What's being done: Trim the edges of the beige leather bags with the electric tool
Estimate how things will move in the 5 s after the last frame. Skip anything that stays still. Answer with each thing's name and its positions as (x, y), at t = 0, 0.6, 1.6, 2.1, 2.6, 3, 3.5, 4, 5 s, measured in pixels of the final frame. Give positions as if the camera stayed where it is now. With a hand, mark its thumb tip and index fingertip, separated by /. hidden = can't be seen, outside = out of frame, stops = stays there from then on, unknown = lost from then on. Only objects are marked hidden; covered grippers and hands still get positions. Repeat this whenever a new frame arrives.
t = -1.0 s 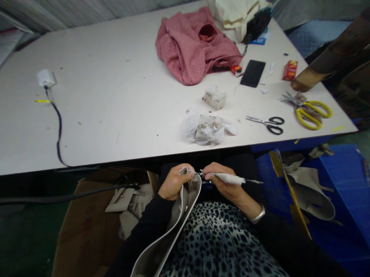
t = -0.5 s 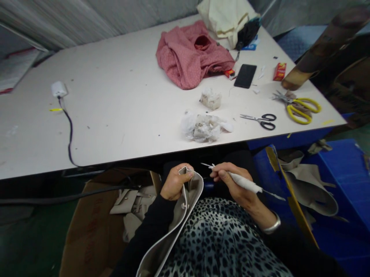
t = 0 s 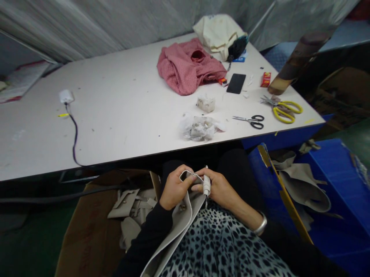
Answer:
white wrapped pen-like edge tool: (206, 185) (204, 189) hidden hidden (142, 163) (140, 162) (142, 162) (141, 161) (186, 180)
beige leather bag: (176, 226) (170, 241) hidden hidden hidden hidden hidden hidden (300, 174)
beige leather bag: (124, 203) (124, 203) (124, 203) (124, 203) (124, 203) (124, 203) (125, 206) (131, 227) (155, 232)
left hand: (195, 176)/(193, 177) (194, 183)/(193, 183) (168, 179)/(171, 181) (146, 182)/(152, 185) (133, 204)/(129, 204) (129, 203)/(129, 199) (118, 207)/(116, 205) (116, 227)/(121, 227) (119, 225)/(124, 238)

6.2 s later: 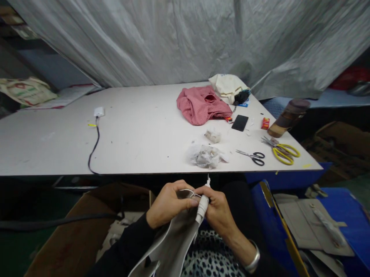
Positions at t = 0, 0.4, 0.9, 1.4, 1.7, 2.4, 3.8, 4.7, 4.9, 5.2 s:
white wrapped pen-like edge tool: (203, 206) (206, 204) (206, 203) (237, 171) (233, 165) (228, 161) (235, 159) (228, 164) (227, 166) (223, 163)
beige leather bag: (172, 242) (177, 232) (186, 222) (189, 209) (192, 202) (194, 203) (195, 204) (193, 212) stops
left hand: (199, 203)/(197, 197) (193, 195)/(195, 196) (193, 198)/(194, 198) (194, 182)/(195, 187) (199, 176)/(198, 181) (201, 177)/(200, 181) (201, 177)/(201, 181) (204, 180)/(204, 182) (205, 182)/(205, 183) (206, 183)/(206, 184)
right hand: (192, 199)/(190, 199) (193, 196)/(190, 195) (194, 195)/(192, 196) (221, 163)/(217, 161) (217, 159)/(216, 158) (214, 156)/(213, 157) (223, 156)/(220, 159) (215, 165)/(213, 171) (214, 167)/(212, 174) (211, 166)/(211, 174)

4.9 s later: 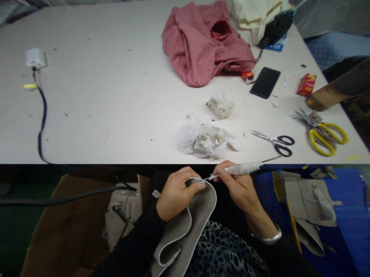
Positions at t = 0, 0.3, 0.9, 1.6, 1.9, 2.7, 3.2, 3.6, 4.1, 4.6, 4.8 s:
white wrapped pen-like edge tool: (242, 168) (236, 165) (263, 163) (221, 148) (232, 158) (240, 180) (242, 193) (256, 177) (245, 160) (237, 150) (245, 151)
beige leather bag: (185, 227) (187, 228) (190, 222) (181, 230) (180, 234) (181, 247) (190, 235) (193, 219) (195, 211) (196, 207) (196, 206)
left hand: (203, 184)/(203, 186) (205, 187)/(205, 189) (202, 184)/(199, 188) (194, 184)/(193, 187) (196, 187)/(196, 189) (200, 196)/(199, 199) (205, 204)/(204, 206) (205, 187)/(201, 193) (202, 185)/(199, 191) (203, 182)/(199, 189) (203, 182)/(199, 188)
right hand: (219, 169)/(215, 177) (215, 170)/(214, 179) (235, 153)/(227, 158) (206, 145)/(210, 150) (211, 151)/(211, 153) (212, 184)/(211, 191) (216, 191)/(215, 201) (229, 158)/(225, 159) (247, 149)/(242, 139) (232, 145)/(234, 137) (240, 144)/(242, 137)

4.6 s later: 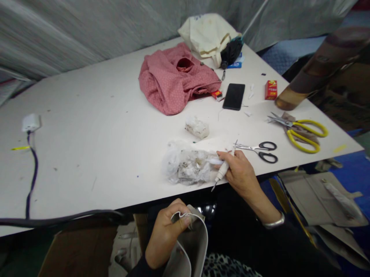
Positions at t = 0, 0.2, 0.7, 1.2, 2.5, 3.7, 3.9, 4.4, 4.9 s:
white wrapped pen-like edge tool: (223, 168) (229, 170) (214, 186) (209, 186) (222, 172) (231, 175) (230, 190) (234, 199) (231, 214)
beige leather bag: (188, 250) (189, 249) (188, 251) (186, 250) (187, 249) (184, 259) (183, 264) outside outside
left hand: (193, 215)/(191, 224) (193, 216)/(191, 223) (192, 216)/(190, 224) (191, 215)/(189, 224) (190, 215)/(189, 223) (190, 215)/(190, 222) (189, 214)/(189, 220) (192, 220)/(193, 225) (192, 227)/(193, 229)
right hand: (217, 165)/(217, 156) (222, 163)/(222, 156) (210, 180)/(203, 174) (211, 177)/(200, 174) (216, 164)/(212, 162) (209, 172)/(207, 170) (203, 178)/(201, 179) (209, 202)/(208, 208) (205, 216)/(205, 221)

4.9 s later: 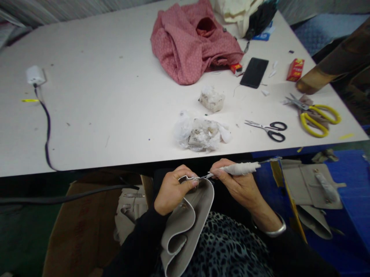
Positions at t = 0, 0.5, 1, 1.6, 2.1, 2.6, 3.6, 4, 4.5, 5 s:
white wrapped pen-like edge tool: (237, 169) (268, 189) (232, 237) (180, 252) (196, 230) (200, 228) (219, 225) (254, 180) (237, 157) (235, 152)
beige leather bag: (187, 225) (170, 236) (140, 235) (134, 236) (149, 236) (149, 260) outside (143, 266) (177, 224) (177, 217)
left hand: (198, 181)/(199, 182) (179, 170)/(180, 172) (82, 222)/(84, 213) (88, 223)/(95, 215) (109, 244)/(106, 231) outside (196, 224)/(200, 201) (181, 190)/(176, 184) (193, 177)/(192, 179) (193, 173)/(192, 175)
right hand: (213, 169)/(212, 175) (239, 166)/(230, 160) (208, 223)/(208, 211) (170, 243)/(169, 238) (179, 226)/(189, 221) (187, 221)/(191, 220) (191, 219)/(205, 205) (234, 167)/(227, 150) (218, 147)/(215, 146) (215, 143)/(213, 144)

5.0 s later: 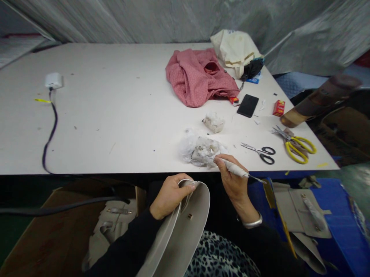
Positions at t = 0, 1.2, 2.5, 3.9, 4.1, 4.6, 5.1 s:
white wrapped pen-like edge tool: (235, 168) (228, 174) (242, 166) (219, 167) (217, 163) (234, 221) (204, 219)
beige leather bag: (178, 231) (181, 251) (172, 238) (173, 243) (174, 244) (173, 250) outside
left hand: (196, 186)/(194, 188) (204, 200)/(202, 201) (186, 180)/(180, 179) (191, 186)/(186, 185) (193, 187)/(188, 186) (190, 186)/(184, 184) (189, 206)/(190, 210)
right hand: (218, 160)/(216, 160) (211, 178)/(211, 188) (225, 156)/(222, 158) (200, 168)/(198, 175) (200, 167)/(198, 175) (208, 203)/(202, 193) (187, 215)/(191, 207)

